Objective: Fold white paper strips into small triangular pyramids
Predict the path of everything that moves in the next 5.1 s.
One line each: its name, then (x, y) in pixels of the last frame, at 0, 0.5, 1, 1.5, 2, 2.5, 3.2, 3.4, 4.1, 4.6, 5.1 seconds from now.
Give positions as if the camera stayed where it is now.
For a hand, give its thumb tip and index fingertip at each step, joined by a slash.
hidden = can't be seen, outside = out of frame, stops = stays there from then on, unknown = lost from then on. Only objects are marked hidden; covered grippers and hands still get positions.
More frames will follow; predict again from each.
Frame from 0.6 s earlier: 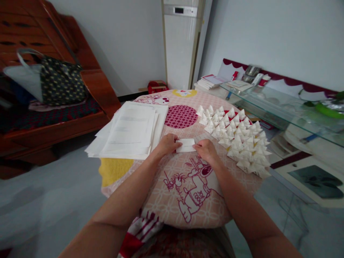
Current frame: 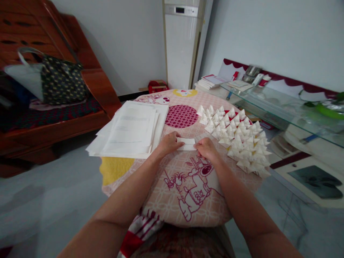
left hand: (181, 143)/(179, 138) (178, 143)/(178, 137) (179, 144)/(177, 137) (179, 144)/(185, 142) (183, 144)/(190, 144) (186, 147)/(190, 143) (185, 147)/(190, 142) (186, 147)/(190, 142) (175, 149)/(188, 144) (184, 146)/(189, 136) (183, 147)/(191, 134)
right hand: (194, 146)/(196, 153) (194, 145)/(195, 149) (194, 145)/(195, 149) (194, 145)/(195, 148) (194, 145)/(193, 142) stops

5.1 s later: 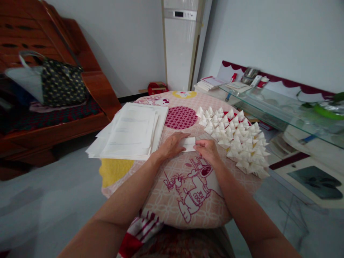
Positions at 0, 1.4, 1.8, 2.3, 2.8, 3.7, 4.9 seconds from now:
left hand: (183, 149)/(190, 135) (178, 150)/(184, 151) (179, 155)/(183, 155) (179, 157)/(184, 157) (181, 155)/(184, 156) (183, 148)/(183, 148) (183, 148)/(182, 148)
right hand: (194, 147)/(192, 144) (199, 147)/(195, 139) (200, 149)/(195, 142) (198, 150)/(196, 148) (193, 157)/(190, 158) stops

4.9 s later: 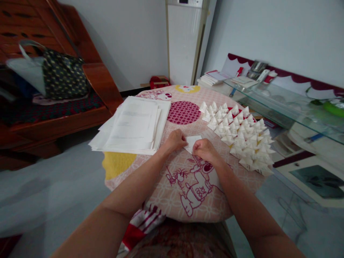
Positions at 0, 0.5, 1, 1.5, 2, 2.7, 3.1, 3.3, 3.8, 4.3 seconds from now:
left hand: (185, 144)/(184, 144) (185, 144)/(184, 144) (185, 143)/(184, 144) (185, 143)/(185, 142) (182, 146)/(186, 137) (182, 145)/(189, 143) stops
right hand: (195, 153)/(193, 154) (194, 152)/(192, 152) (193, 153)/(191, 153) (190, 149)/(188, 147) (190, 149)/(187, 147) (191, 150)/(188, 150) (191, 152)/(186, 153) (194, 153)/(188, 156) (200, 151)/(194, 146) (202, 150)/(195, 150)

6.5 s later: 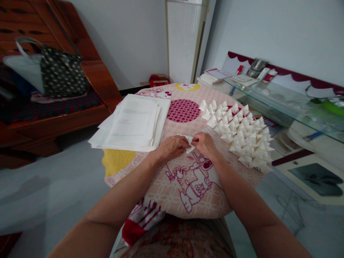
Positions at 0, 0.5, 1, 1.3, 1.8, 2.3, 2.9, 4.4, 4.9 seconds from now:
right hand: (193, 142)/(192, 145) (193, 141)/(192, 142) (194, 147)/(194, 146) (197, 146)/(196, 145) (198, 150)/(194, 154) (190, 159)/(191, 166) (194, 140)/(192, 141) (194, 141)/(192, 145) (196, 141)/(196, 142)

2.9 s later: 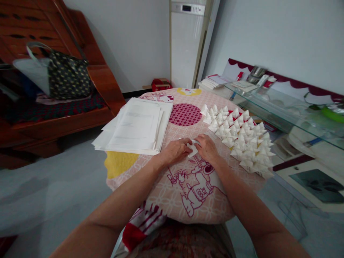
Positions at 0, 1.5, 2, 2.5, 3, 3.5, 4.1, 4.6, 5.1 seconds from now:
right hand: (195, 144)/(194, 144) (195, 145)/(193, 148) (198, 145)/(198, 146) (196, 147)/(196, 147) (193, 146)/(194, 146) (191, 153)/(190, 151) (190, 157)/(190, 155) (191, 157)/(191, 156) (190, 150)/(191, 149)

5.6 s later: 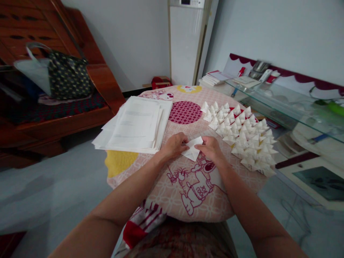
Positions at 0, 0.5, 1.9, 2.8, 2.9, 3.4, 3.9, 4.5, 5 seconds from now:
left hand: (187, 148)/(187, 146) (184, 148)/(188, 147) (185, 151)/(185, 153) (188, 151)/(188, 152) (188, 151)/(189, 152) (187, 145)/(184, 145) (176, 146)/(181, 144) (183, 148)/(184, 142) (187, 141)/(183, 142)
right hand: (194, 147)/(196, 146) (196, 147)/(191, 146) (199, 151)/(198, 155) (207, 144)/(206, 144) (202, 142)/(201, 143) (193, 146)/(194, 147) (194, 147)/(194, 147) (197, 147)/(196, 142) (199, 142)/(199, 135)

